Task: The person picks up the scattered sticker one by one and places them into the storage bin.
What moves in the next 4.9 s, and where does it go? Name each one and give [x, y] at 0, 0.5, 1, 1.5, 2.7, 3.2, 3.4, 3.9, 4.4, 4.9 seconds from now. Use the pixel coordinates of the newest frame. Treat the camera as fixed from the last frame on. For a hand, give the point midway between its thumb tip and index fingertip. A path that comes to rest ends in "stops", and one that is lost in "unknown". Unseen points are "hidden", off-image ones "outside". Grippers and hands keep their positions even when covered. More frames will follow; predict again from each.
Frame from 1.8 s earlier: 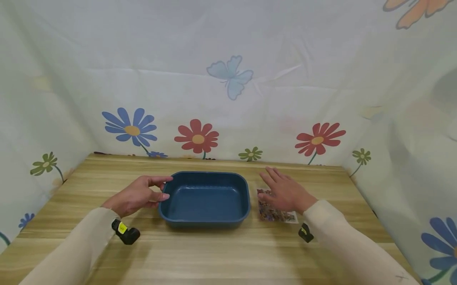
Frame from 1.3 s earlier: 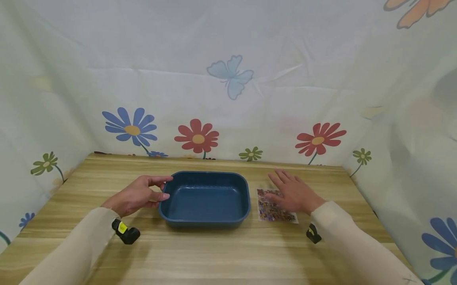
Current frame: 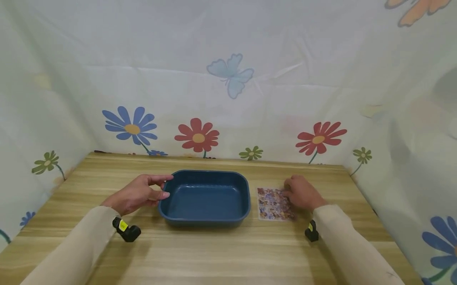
clear sticker sheet with a few cartoon stickers: [276, 204] [277, 203] [278, 203] [278, 202] [281, 195] [279, 193] [277, 193] [271, 193] [265, 193] [256, 192]
right hand: [278, 190] [280, 189] [282, 184] [284, 184] [287, 178] [283, 176] [280, 175] [275, 174] [270, 174] [263, 173]

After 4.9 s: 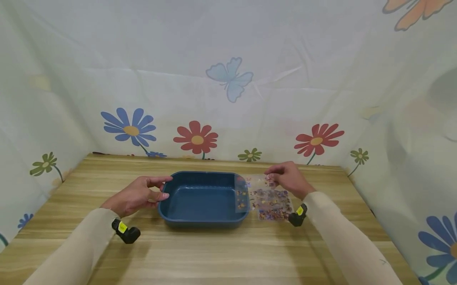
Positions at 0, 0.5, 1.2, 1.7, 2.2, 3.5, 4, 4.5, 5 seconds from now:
clear sticker sheet with a few cartoon stickers: [256, 193] [248, 193] [235, 193] [227, 195] [217, 195] [205, 196] [204, 198] [204, 199] [206, 201]
right hand: [262, 174] [254, 174] [244, 173] [237, 174] [227, 175] [215, 174] [214, 176] [213, 178] [214, 180]

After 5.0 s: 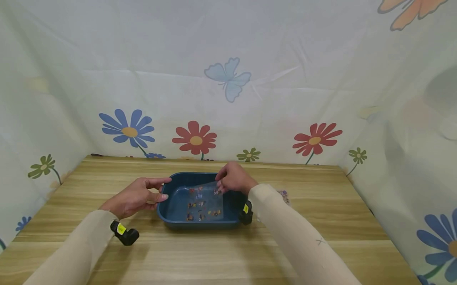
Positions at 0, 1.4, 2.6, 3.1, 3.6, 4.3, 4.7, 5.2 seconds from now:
right hand: [213, 181] [216, 186] [223, 185] [225, 186] [216, 183] [219, 179] [226, 177] [234, 175]

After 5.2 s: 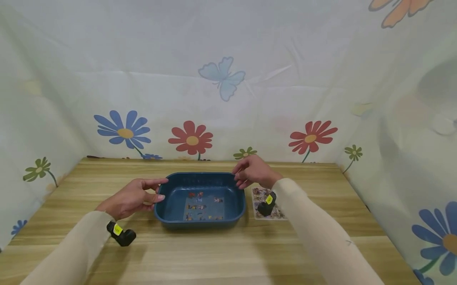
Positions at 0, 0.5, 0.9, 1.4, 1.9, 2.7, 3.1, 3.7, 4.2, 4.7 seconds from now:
right hand: [230, 174] [239, 173] [248, 174] [259, 177] [265, 180] [270, 182] [270, 185] [272, 188] [272, 187] [270, 181]

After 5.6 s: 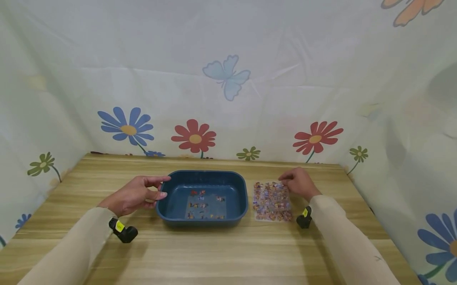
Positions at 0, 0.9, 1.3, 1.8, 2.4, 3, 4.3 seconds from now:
clear sticker sheet with many colorful stickers: [272, 199] [274, 194] [274, 193] [274, 192] [268, 189] [264, 190] [247, 190]
right hand: [275, 180] [277, 176] [278, 175] [277, 172] [272, 171] [266, 172] [254, 170]

